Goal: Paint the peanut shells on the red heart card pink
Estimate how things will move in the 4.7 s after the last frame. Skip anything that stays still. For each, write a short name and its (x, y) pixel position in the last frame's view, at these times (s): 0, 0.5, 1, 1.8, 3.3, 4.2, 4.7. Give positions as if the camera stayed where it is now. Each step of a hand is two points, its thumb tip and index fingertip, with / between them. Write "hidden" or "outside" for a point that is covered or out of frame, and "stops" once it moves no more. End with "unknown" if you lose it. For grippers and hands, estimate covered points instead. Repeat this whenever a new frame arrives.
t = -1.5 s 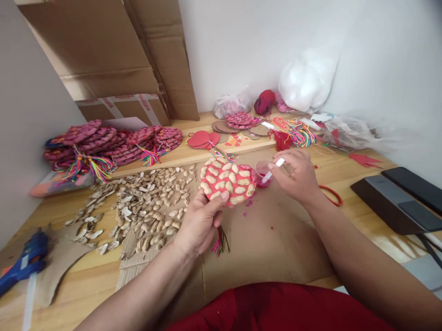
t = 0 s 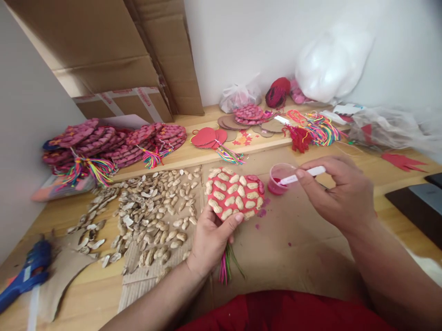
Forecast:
white paint pen with pink tip: (302, 176) (304, 194) (296, 196) (297, 198) (288, 208) (287, 207) (283, 207)
left hand: (243, 213)/(231, 200) (250, 217)/(235, 197) (253, 217)/(236, 199) (252, 219)/(235, 197) (248, 217)/(237, 201) stops
right hand: (300, 174)/(302, 172) (299, 195)/(298, 190) (292, 199)/(292, 194) (292, 198)/(292, 196) (281, 210)/(281, 208) (281, 209)/(282, 207) (277, 210)/(277, 208)

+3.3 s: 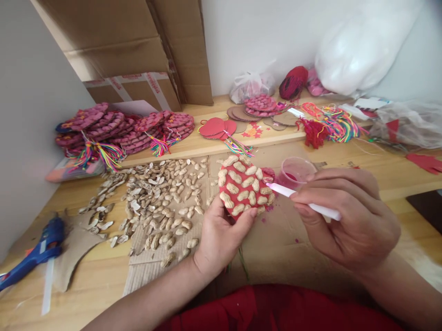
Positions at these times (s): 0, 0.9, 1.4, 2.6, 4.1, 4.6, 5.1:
white paint pen with pink tip: (303, 200) (302, 199) (297, 200) (306, 196) (318, 186) (317, 184) (306, 189)
left hand: (256, 208)/(246, 192) (257, 207)/(244, 192) (257, 207)/(245, 191) (252, 203)/(239, 188) (251, 206)/(237, 185) (249, 205)/(236, 183) (254, 207)/(243, 188)
right hand: (295, 202)/(296, 200) (294, 202)/(296, 199) (289, 203)/(290, 200) (298, 198)/(298, 193) (312, 189)/(315, 184) (311, 188)/(314, 182) (302, 195)/(305, 188)

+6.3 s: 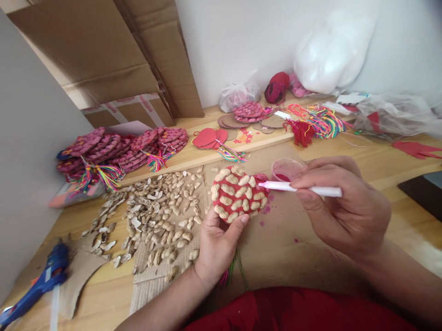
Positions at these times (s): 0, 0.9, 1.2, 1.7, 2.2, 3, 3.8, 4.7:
white paint pen with pink tip: (300, 188) (294, 191) (294, 191) (304, 189) (298, 190) (299, 187) (304, 186) (316, 182)
right hand: (295, 191)/(295, 187) (292, 192)/(291, 190) (293, 193)/(292, 191) (299, 191)/(297, 188) (297, 193)/(296, 190) (299, 190)/(298, 185) (304, 190)/(303, 186) (311, 183)/(309, 180)

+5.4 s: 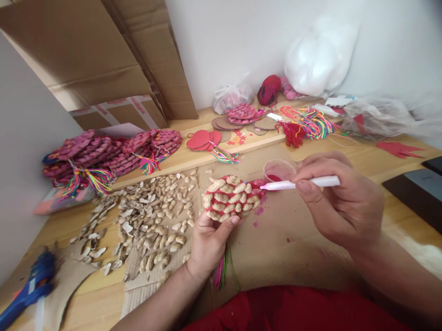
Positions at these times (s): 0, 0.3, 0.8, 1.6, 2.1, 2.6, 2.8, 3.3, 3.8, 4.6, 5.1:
white paint pen with pink tip: (300, 184) (295, 185) (301, 183) (298, 186) (288, 193) (291, 187) (283, 192) (286, 187) (290, 187) (281, 196) (275, 200)
left hand: (238, 216)/(233, 203) (238, 216)/(232, 201) (237, 215)/(232, 202) (238, 212)/(228, 195) (236, 210)/(223, 195) (235, 211)/(221, 193) (235, 210)/(223, 195) (236, 212)/(224, 195) (235, 211)/(224, 196) (234, 211)/(223, 196) (237, 212)/(230, 203)
right hand: (296, 185)/(294, 182) (293, 188)/(292, 183) (297, 184)/(296, 180) (294, 188)/(293, 185) (285, 196)/(282, 192) (285, 193)/(284, 188) (280, 196)/(278, 191) (286, 191)/(284, 187) (288, 190)/(286, 185) (277, 202)/(273, 197) (272, 206)/(269, 201)

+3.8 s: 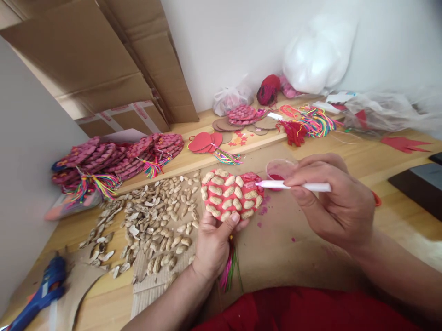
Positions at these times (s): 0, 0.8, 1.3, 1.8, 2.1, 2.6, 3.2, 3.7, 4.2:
red heart card with peanut shells: (232, 195) (230, 194) (231, 194) (230, 194) (230, 195) (230, 194) (229, 193) (223, 194) (223, 198)
white paint pen with pink tip: (293, 186) (284, 195) (278, 199) (276, 204) (272, 204) (270, 206) (270, 209) (284, 195) (279, 188)
left hand: (239, 211)/(228, 197) (238, 212)/(226, 197) (241, 212)/(233, 204) (242, 212)/(235, 204) (242, 212)/(235, 203) (241, 213)/(237, 205) (238, 212)/(236, 205) (237, 208)/(230, 201) (234, 207)/(227, 196)
right hand: (291, 188)/(288, 184) (280, 201)/(276, 197) (276, 205)/(272, 200) (273, 208)/(268, 205) (271, 210)/(264, 208) (267, 212)/(262, 210) (266, 214)/(262, 211) (276, 198)/(277, 189) (275, 195)/(273, 183)

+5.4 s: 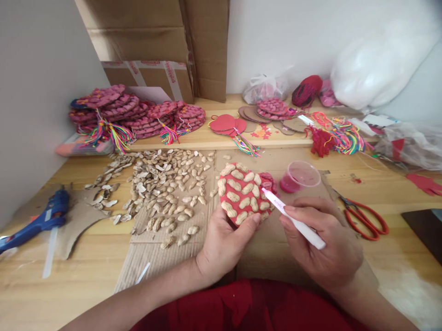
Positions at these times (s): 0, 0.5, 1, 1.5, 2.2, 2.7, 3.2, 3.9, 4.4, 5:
white paint pen with pink tip: (294, 218) (288, 220) (290, 219) (292, 218) (303, 213) (302, 216) (304, 215) (303, 218) (303, 214) (307, 215)
left hand: (263, 213)/(253, 194) (263, 212)/(253, 197) (262, 212)/(252, 198) (257, 208)/(248, 193) (256, 208)/(248, 190) (257, 209)/(249, 194) (256, 208)/(244, 187) (255, 208)/(242, 188) stops
right hand: (282, 217)/(283, 209) (282, 219)/(281, 216) (282, 220)/(281, 217) (284, 217)/(283, 215) (292, 215)/(295, 207) (289, 218)/(291, 210) (295, 216)/(296, 209) stops

